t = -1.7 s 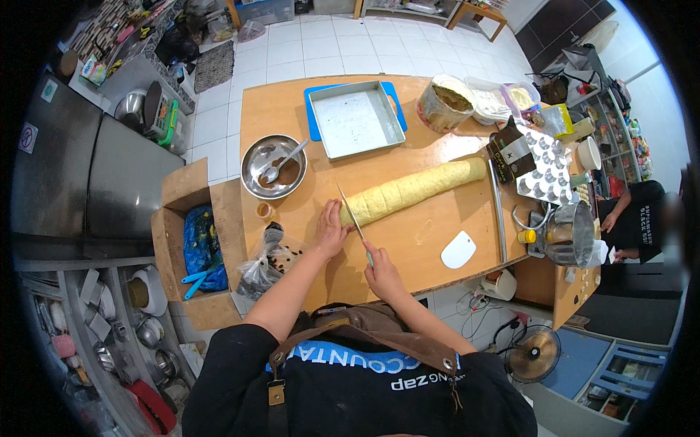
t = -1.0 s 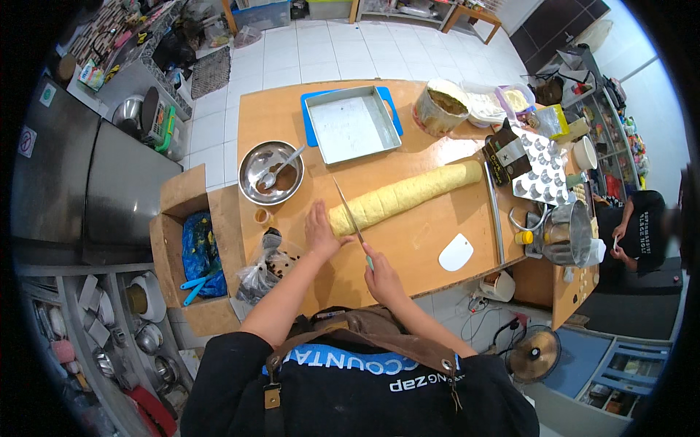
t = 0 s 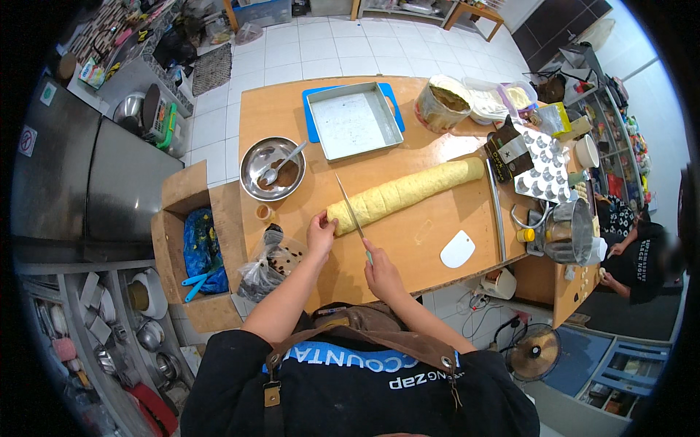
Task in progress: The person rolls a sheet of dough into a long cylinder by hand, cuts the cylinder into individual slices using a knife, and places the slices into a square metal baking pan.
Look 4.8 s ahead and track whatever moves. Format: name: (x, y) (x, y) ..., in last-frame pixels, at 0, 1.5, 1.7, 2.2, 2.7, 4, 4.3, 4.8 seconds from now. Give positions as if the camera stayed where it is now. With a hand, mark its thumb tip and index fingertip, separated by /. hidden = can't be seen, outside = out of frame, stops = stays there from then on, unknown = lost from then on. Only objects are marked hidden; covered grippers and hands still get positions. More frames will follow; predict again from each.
left hand: (336, 220)/(328, 213) (350, 233)/(338, 204) (350, 232)/(339, 204) (348, 231)/(337, 206) (351, 234)/(337, 202) (348, 232)/(336, 202) (348, 228)/(336, 198) unknown
right hand: (368, 265)/(367, 241) (366, 262)/(363, 235) (365, 257)/(363, 231) (361, 248)/(359, 223) (365, 254)/(371, 241) (363, 254)/(367, 246) (361, 249)/(363, 243) (359, 247)/(361, 240)

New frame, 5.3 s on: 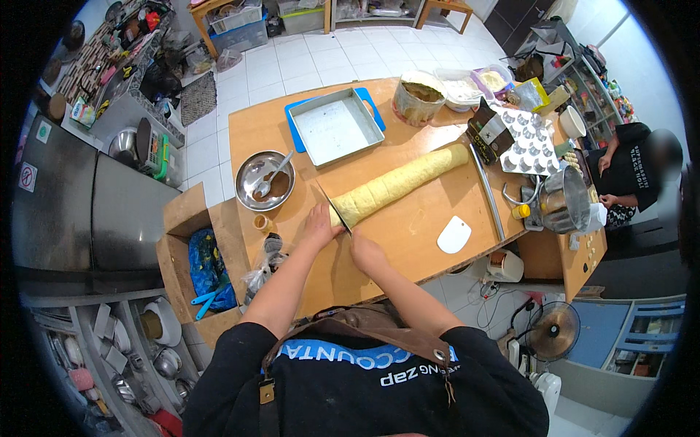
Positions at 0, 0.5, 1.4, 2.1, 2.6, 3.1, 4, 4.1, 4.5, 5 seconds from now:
kitchen knife with teal handle: (341, 219) (401, 227) (349, 232) (345, 236) (396, 228) (361, 249) (351, 247) stops
spiral dough slice with dark filling: (334, 215) (335, 220) (330, 219) (328, 220) (333, 220) (329, 219) (325, 222) (322, 223) (319, 223) (317, 227)
left hand: (342, 229)/(326, 203) (344, 237)/(322, 196) (338, 233)/(324, 205) (337, 232)/(320, 203) (342, 235)/(324, 199) (337, 233)/(323, 200) (331, 235)/(317, 202) (329, 236)/(314, 204) (329, 235)/(312, 204) (323, 237)/(312, 214)
right hand: (352, 243)/(356, 237) (403, 263)/(411, 253) (368, 260)/(360, 235) (361, 263)/(354, 240) (403, 267)/(405, 243) (385, 287)/(379, 261) (377, 287)/(364, 259) stops

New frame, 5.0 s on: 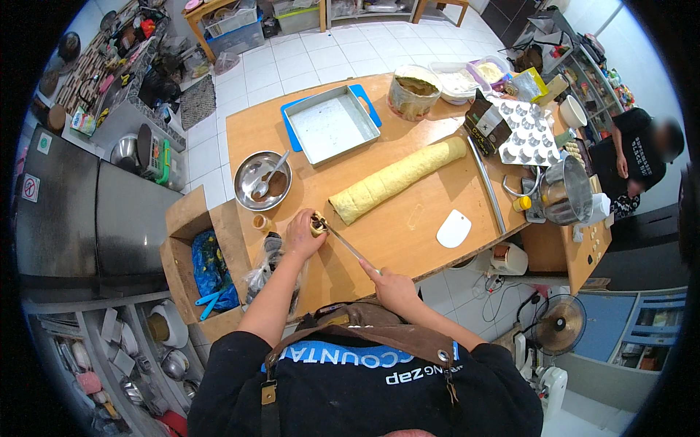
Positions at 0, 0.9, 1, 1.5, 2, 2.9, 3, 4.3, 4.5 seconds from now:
kitchen knife with teal handle: (349, 246) (355, 242) (355, 240) (363, 243) (377, 257) (382, 257) (382, 257) (384, 253) (384, 250)
left hand: (324, 234)/(312, 212) (328, 234)/(321, 215) (328, 233)/(320, 216) (324, 237)/(320, 220) (322, 223)/(320, 219) (321, 226)/(321, 222) (321, 226)/(321, 222) (319, 244)/(311, 222) (318, 246)/(311, 226)
right hand: (381, 285)/(364, 260) (386, 282)/(374, 257) (379, 277)/(368, 252) (391, 284)/(380, 258) (400, 289)/(391, 264) (404, 291)/(396, 266) (404, 291)/(396, 266) (413, 258)/(408, 244) (391, 254)/(386, 238)

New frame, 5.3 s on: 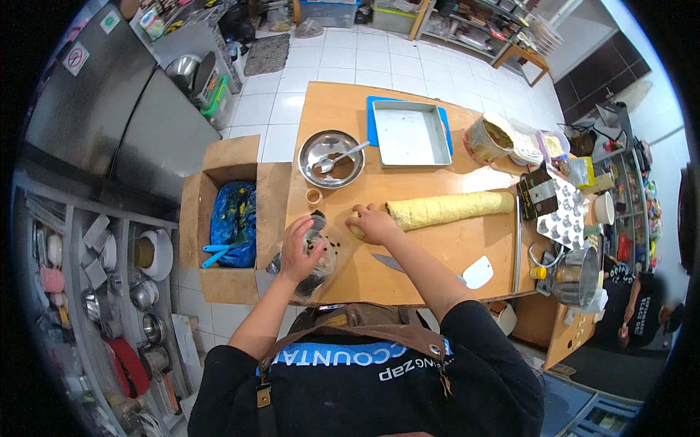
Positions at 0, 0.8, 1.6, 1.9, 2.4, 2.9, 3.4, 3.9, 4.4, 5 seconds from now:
spiral dough slice with dark filling: (358, 225) (416, 191) (427, 158) (436, 156) (432, 155) (431, 158) (435, 159) (436, 159) (431, 159) (435, 156)
left hand: (323, 244)/(312, 222) (334, 271)/(329, 256) (345, 293)/(334, 279) (358, 275)/(352, 257) (430, 161)/(416, 152) (425, 159)/(417, 148) (443, 185)/(432, 153) (442, 177)/(435, 144) (421, 153)/(420, 146) (427, 169)/(430, 157)
right hand: (366, 236)/(347, 222) (414, 191)/(411, 176) (429, 167)/(418, 154) (443, 148)/(433, 129) (440, 166)/(440, 150) (436, 170)/(433, 148) (471, 178)/(479, 159) (477, 200)/(483, 185) (447, 177)/(443, 176) (446, 173)/(443, 165)

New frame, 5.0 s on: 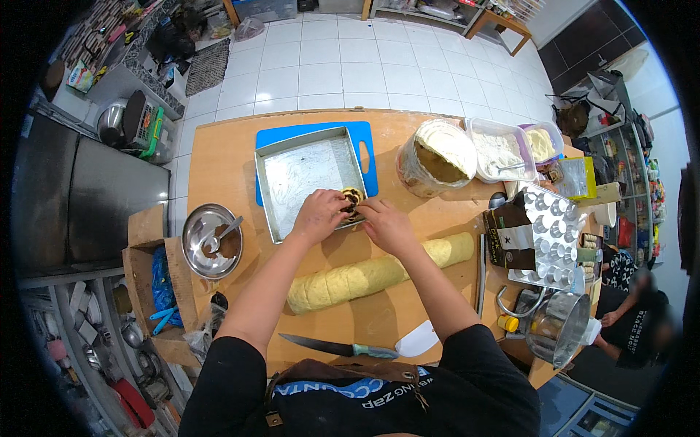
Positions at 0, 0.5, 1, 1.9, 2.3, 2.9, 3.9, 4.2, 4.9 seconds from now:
left hand: (345, 219)/(348, 200) (342, 219)/(342, 193) (349, 223)/(344, 191) (355, 225)/(344, 183) (357, 225)/(344, 184) (360, 245)/(358, 203) (346, 210)/(338, 179) (340, 212)/(337, 193) (348, 195)/(348, 178)
right hand: (368, 223)/(363, 214) (367, 218)/(354, 205) (373, 202)/(361, 190) (364, 196)/(353, 190) (366, 198)/(355, 194) (391, 207)/(385, 196) (375, 199)/(378, 194) (373, 222)/(369, 222) (372, 217)/(368, 218)

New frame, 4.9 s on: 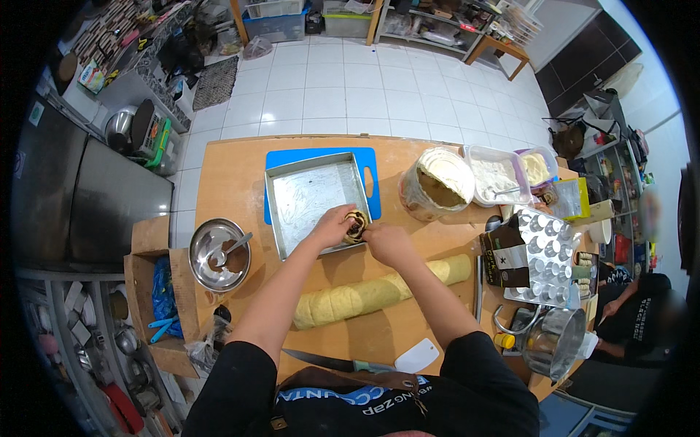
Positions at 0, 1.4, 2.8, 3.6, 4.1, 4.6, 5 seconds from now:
kitchen knife with teal handle: (342, 364) (342, 364) (338, 355) (320, 318) (316, 314) stops
left hand: (351, 217)/(351, 202) (268, 315)/(242, 292) (316, 323)/(301, 275) (323, 319)/(311, 280) (322, 316)/(311, 286) stops
right hand: (373, 239)/(369, 240) (376, 287)/(374, 275) (364, 364)/(365, 351) (329, 340)/(339, 338) (326, 337)/(335, 336) stops

